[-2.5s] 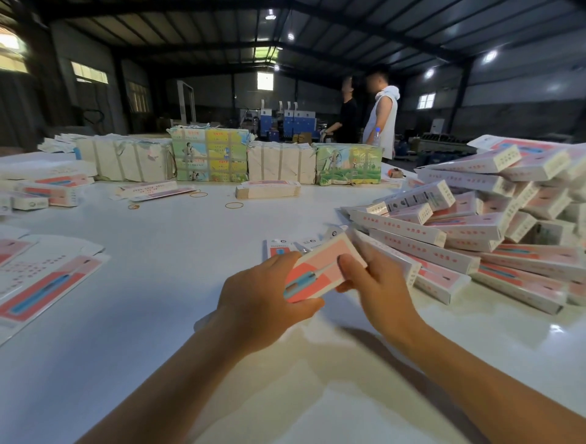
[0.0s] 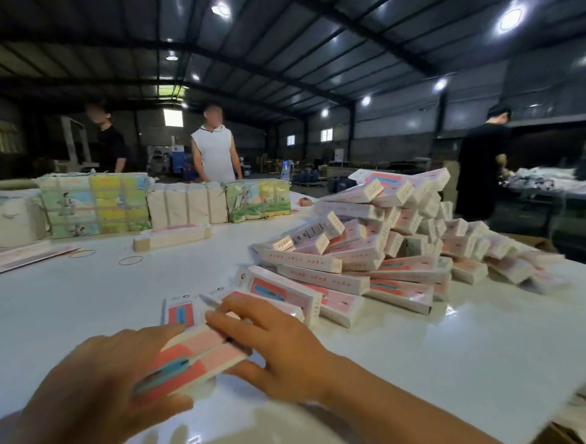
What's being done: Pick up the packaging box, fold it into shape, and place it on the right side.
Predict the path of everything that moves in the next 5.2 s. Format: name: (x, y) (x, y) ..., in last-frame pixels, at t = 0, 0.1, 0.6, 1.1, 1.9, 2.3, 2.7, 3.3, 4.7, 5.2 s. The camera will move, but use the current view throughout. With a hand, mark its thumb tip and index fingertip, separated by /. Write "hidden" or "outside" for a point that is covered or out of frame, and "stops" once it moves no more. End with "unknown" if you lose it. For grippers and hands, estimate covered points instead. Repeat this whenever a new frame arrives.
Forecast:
pink and white toothbrush box: (165, 371) (210, 335) (348, 225) (420, 168) hidden hidden hidden hidden hidden hidden
pink and white toothbrush box: hidden hidden hidden hidden outside outside outside (156, 382) (152, 369) (159, 381)

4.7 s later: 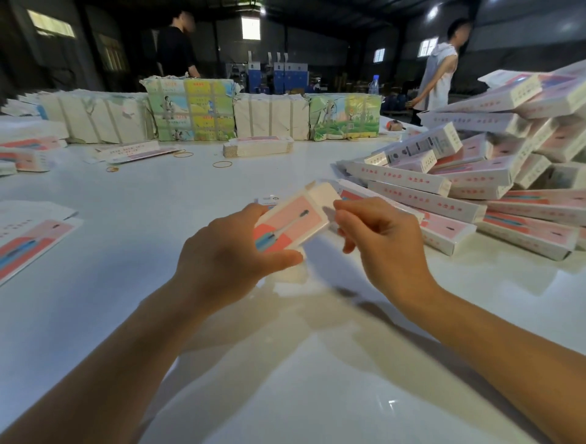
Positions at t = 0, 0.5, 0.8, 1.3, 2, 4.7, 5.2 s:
pink and white toothbrush box: (270, 238) (270, 252) (273, 252) (281, 249) (275, 251) outside hidden
left hand: (300, 251)/(278, 216) (306, 262)/(283, 220) (309, 261)/(284, 218) (323, 256)/(292, 218) (311, 260)/(285, 212) unknown
right hand: (337, 211)/(329, 206) (324, 229)/(323, 206) (325, 229)/(311, 220) (330, 216)/(318, 221) (333, 220)/(312, 214) unknown

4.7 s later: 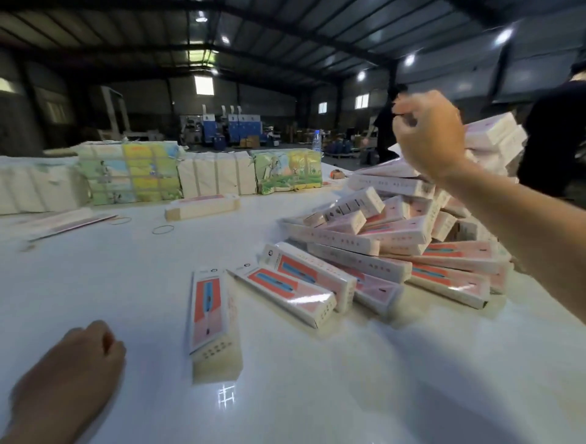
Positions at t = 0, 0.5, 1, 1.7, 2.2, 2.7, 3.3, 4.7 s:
pink and white toothbrush box: outside outside outside (113, 316) (199, 358) (196, 359) (180, 339) (201, 372)

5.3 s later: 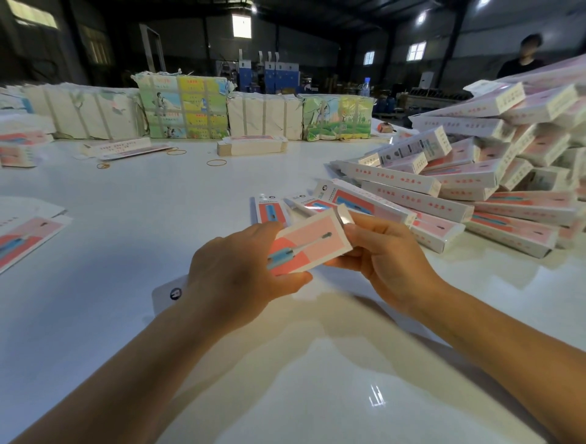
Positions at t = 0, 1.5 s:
left hand: (309, 274)/(284, 225) (322, 261)/(291, 221)
right hand: (340, 226)/(318, 223) (319, 235)/(319, 196)

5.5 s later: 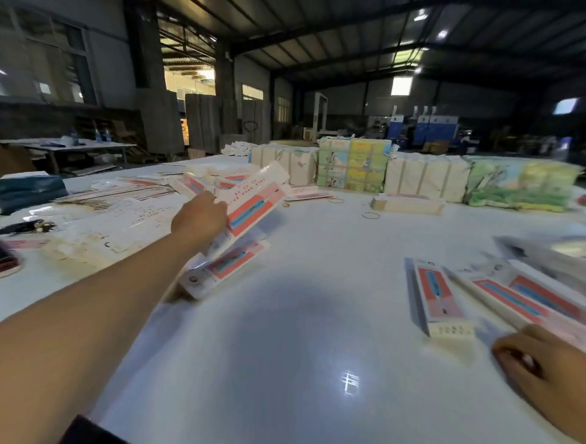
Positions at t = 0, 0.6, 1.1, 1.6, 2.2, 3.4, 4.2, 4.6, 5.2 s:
pink and white toothbrush box: hidden (434, 321) (455, 316) (458, 326) (458, 332) (456, 339) (466, 343) (454, 335) (452, 335)

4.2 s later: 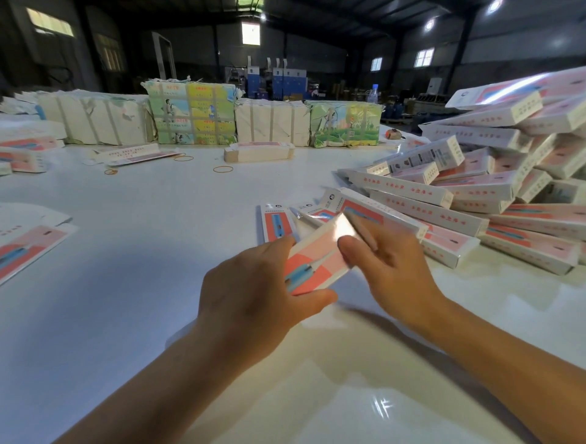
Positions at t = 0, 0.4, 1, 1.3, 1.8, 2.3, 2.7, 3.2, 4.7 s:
pink and white toothbrush box: (288, 277) (279, 275) (277, 273) (280, 276) (286, 278) (286, 269) (266, 272) (413, 132) hidden
left hand: (341, 290)/(300, 235) (319, 286)/(287, 241) (316, 297)/(285, 242) (313, 306)/(281, 250) (322, 308)/(284, 253) (323, 284)/(284, 237) (307, 301)/(285, 235) (194, 250)/(195, 250) unknown
right hand: (342, 233)/(346, 255) (349, 222)/(322, 226) (350, 236)/(324, 242) (354, 237)/(330, 254) (338, 237)/(329, 246) (327, 247)/(332, 197) (312, 289)/(316, 202) (430, 161)/(439, 141) unknown

